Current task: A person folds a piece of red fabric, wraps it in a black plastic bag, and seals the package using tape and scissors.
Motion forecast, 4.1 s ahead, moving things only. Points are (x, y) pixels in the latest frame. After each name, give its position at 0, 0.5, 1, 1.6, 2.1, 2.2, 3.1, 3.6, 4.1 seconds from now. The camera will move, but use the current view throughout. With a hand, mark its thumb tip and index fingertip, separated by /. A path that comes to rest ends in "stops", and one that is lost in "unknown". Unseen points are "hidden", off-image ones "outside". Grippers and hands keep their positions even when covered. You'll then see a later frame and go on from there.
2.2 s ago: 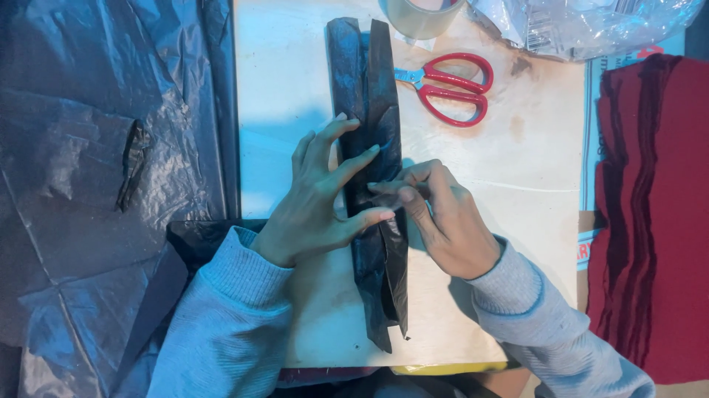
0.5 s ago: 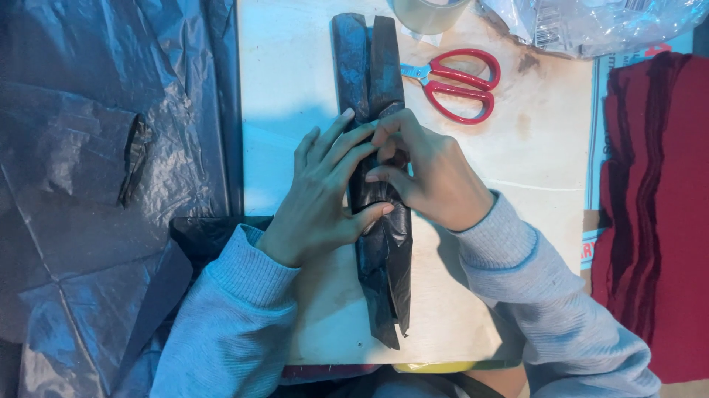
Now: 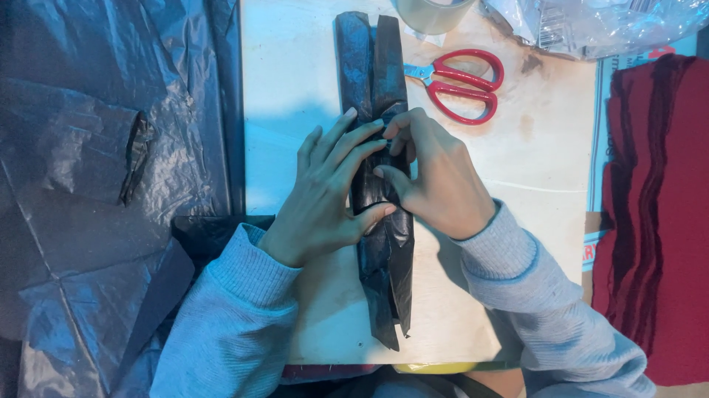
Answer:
black plastic-wrapped package: (381, 178) (379, 178) (381, 181) (381, 178) (382, 160) (375, 153) (375, 156) (377, 155) (378, 161)
left hand: (398, 207)/(387, 142) (398, 207)/(385, 142) (398, 213)/(384, 140) (399, 213)/(385, 140) (365, 159)/(339, 111) (372, 159)/(362, 138) (373, 157)/(370, 145) (375, 164)/(370, 147) (375, 165)/(371, 144)
right hand: (391, 172)/(393, 136) (383, 157)/(410, 120) (373, 185)/(416, 130) (379, 167)/(424, 124) (387, 169)/(418, 108) (386, 159)/(400, 116) (385, 160)/(398, 121) (387, 160)/(398, 122) (392, 159)/(398, 131)

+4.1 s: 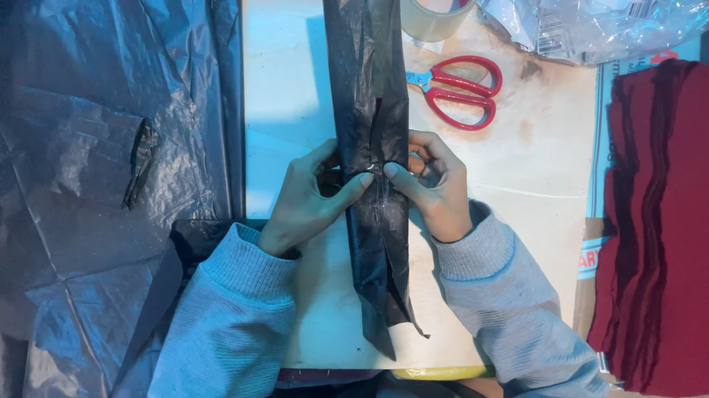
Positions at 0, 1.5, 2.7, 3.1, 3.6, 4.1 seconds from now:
black plastic-wrapped package: (374, 166) (374, 205) stops
left hand: (370, 170)/(367, 149) (363, 124)/(359, 108) (360, 116)/(359, 101) (356, 107)/(367, 93) (342, 93)/(350, 72) (326, 87)/(321, 76)
right hand: (388, 164)/(394, 136) (371, 128)/(401, 124) (381, 118)/(367, 97) (372, 126)/(370, 102) (363, 116)/(365, 108) (359, 94)/(359, 70)

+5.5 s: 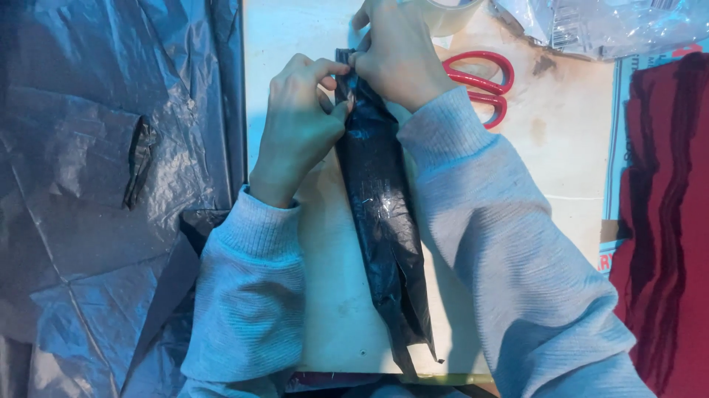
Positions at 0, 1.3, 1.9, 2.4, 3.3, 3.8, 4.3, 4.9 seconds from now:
black plastic-wrapped package: (380, 201) (385, 187) (385, 187) (383, 187) (376, 190) (381, 184) (385, 196) (385, 205)
left hand: (350, 96)/(350, 71) (361, 119)/(361, 63) (345, 101)/(369, 75) (339, 97)/(369, 73) (351, 108)/(363, 70) (354, 105)/(356, 76) (375, 130)/(366, 81) (377, 144)/(377, 94)
right hand: (352, 54)/(356, 30) (395, 173)/(371, 146) (407, 168)/(380, 148) (410, 161)/(380, 146) (390, 187)/(372, 156) (377, 147)/(411, 64) (385, 137)/(411, 65) (417, 108)/(417, 96)

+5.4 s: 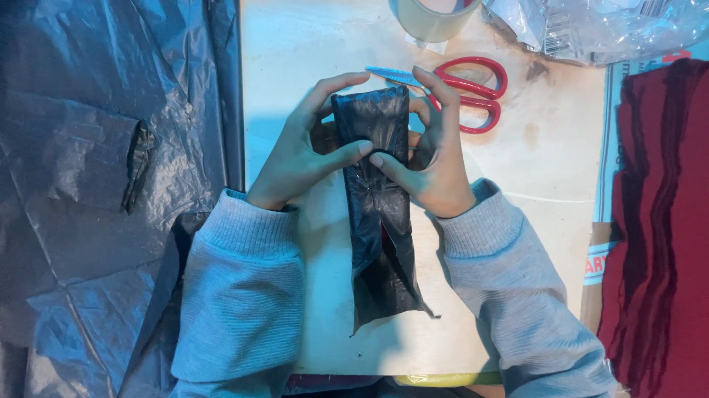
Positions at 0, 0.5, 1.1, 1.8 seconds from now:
right hand: (373, 152)/(416, 73) (375, 152)/(415, 72) (377, 150)/(417, 71) (449, 128)/(484, 77)

